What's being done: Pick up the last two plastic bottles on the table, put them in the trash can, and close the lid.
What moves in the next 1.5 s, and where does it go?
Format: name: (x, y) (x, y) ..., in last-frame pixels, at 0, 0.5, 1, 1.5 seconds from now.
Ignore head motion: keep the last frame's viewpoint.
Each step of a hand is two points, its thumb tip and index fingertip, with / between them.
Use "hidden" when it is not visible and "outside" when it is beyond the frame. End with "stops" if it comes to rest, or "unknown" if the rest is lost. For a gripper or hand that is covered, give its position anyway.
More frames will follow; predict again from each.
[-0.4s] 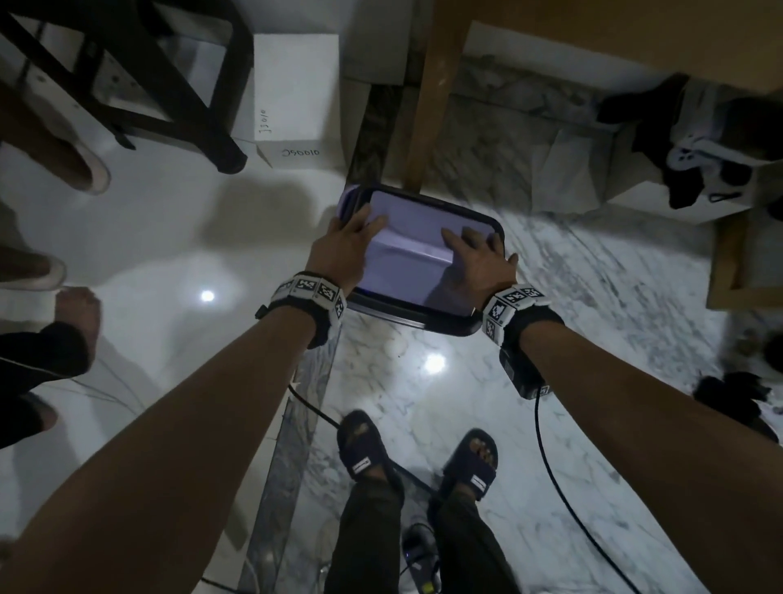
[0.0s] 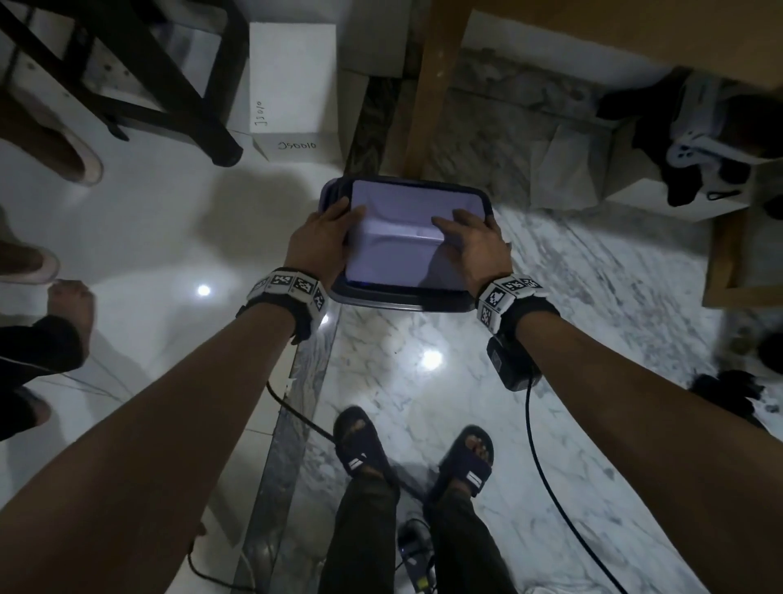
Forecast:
left hand: (348, 241)/(360, 206) (332, 241)/(346, 202) (324, 237)/(338, 208) (330, 229)/(344, 200)

